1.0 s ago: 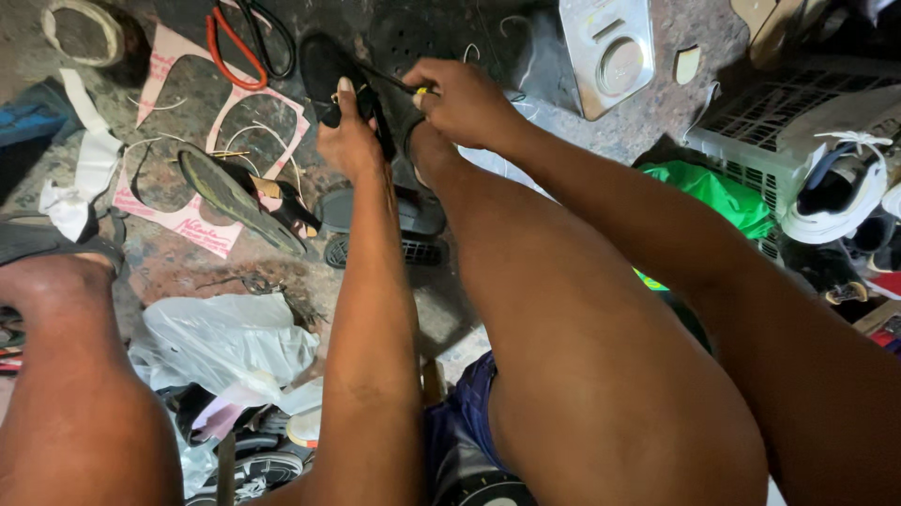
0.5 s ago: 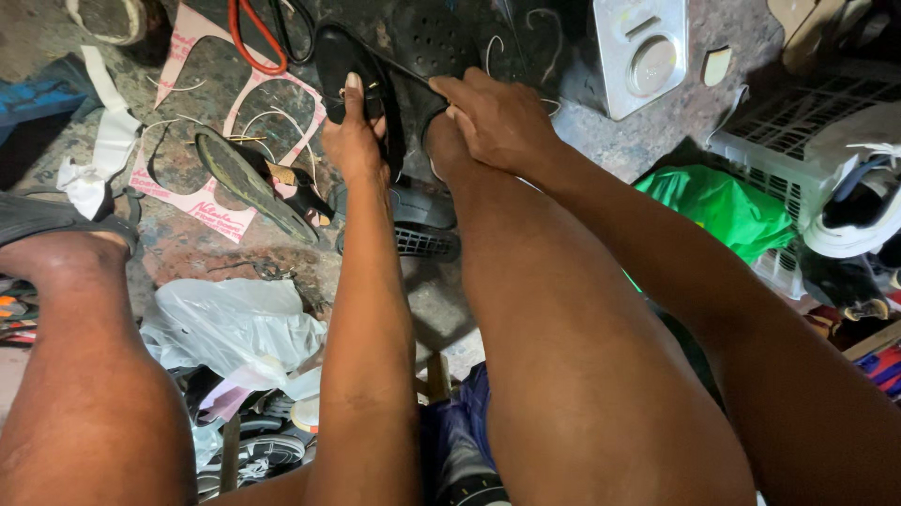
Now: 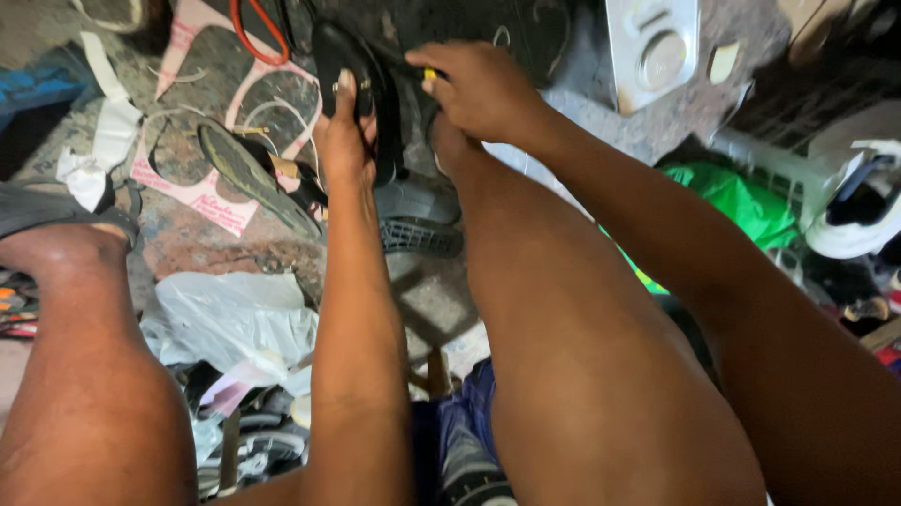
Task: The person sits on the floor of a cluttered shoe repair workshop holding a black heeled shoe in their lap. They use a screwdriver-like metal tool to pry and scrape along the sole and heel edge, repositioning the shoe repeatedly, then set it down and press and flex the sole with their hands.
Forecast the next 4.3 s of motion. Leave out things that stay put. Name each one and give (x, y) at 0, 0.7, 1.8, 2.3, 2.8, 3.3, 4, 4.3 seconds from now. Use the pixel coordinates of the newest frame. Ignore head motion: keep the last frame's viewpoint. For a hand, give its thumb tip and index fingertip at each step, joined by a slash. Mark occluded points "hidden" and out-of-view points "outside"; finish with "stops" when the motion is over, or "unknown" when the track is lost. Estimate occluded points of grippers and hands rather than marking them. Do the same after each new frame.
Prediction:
black heeled shoe: (355, 87) (360, 77) (364, 73) (363, 73) (360, 72) (363, 71) (307, 62) (177, 212)
yellow-handled screwdriver: (412, 66) (413, 66) (424, 77) (427, 74) (421, 71) (417, 59) (496, 82) hidden
left hand: (344, 62)/(346, 70) (351, 55)/(352, 62) (355, 43)/(366, 54) (355, 43)/(363, 59) (353, 47)/(352, 56) (356, 41)/(355, 47) (316, 70)/(315, 62) (175, 252)/(190, 218)
right hand: (427, 84)/(409, 53) (454, 112)/(429, 69) (457, 109)/(435, 70) (453, 99)/(433, 70) (458, 105)/(434, 70) (453, 95)/(425, 51) (518, 137)/(525, 108) (556, 185)/(554, 161)

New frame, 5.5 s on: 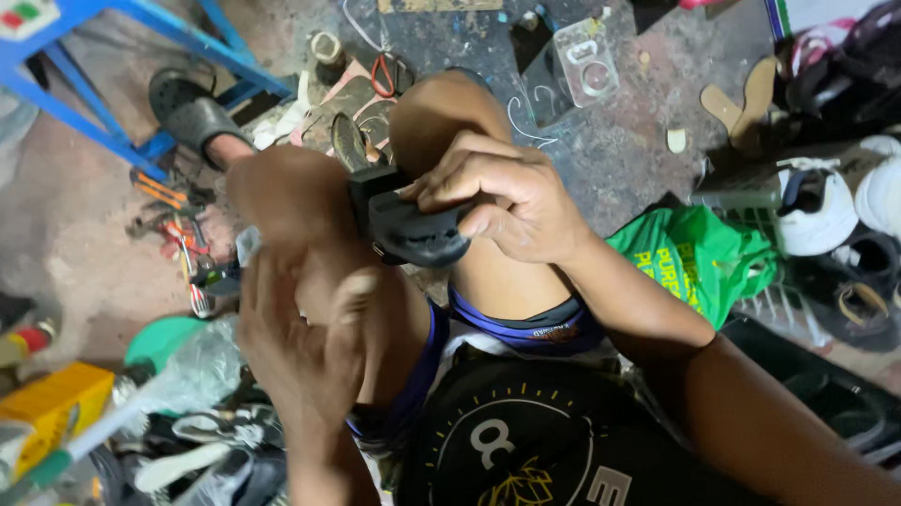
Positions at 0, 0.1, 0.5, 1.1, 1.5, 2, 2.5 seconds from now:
black heeled shoe: (405, 219) (404, 235) (409, 220) (394, 239) (372, 238) (372, 248) (346, 253)
left hand: (372, 270)/(342, 248) (401, 262)/(363, 215) (425, 244)/(400, 219) (395, 237)/(379, 234) (336, 228)/(344, 226) (330, 248)/(347, 238) (275, 255)/(320, 239)
right hand: (462, 236)/(434, 203) (453, 254)/(434, 211) (464, 255)/(437, 207) (432, 218)/(428, 215) (417, 242)/(388, 204) (398, 209)/(389, 210) (383, 230)/(368, 205)

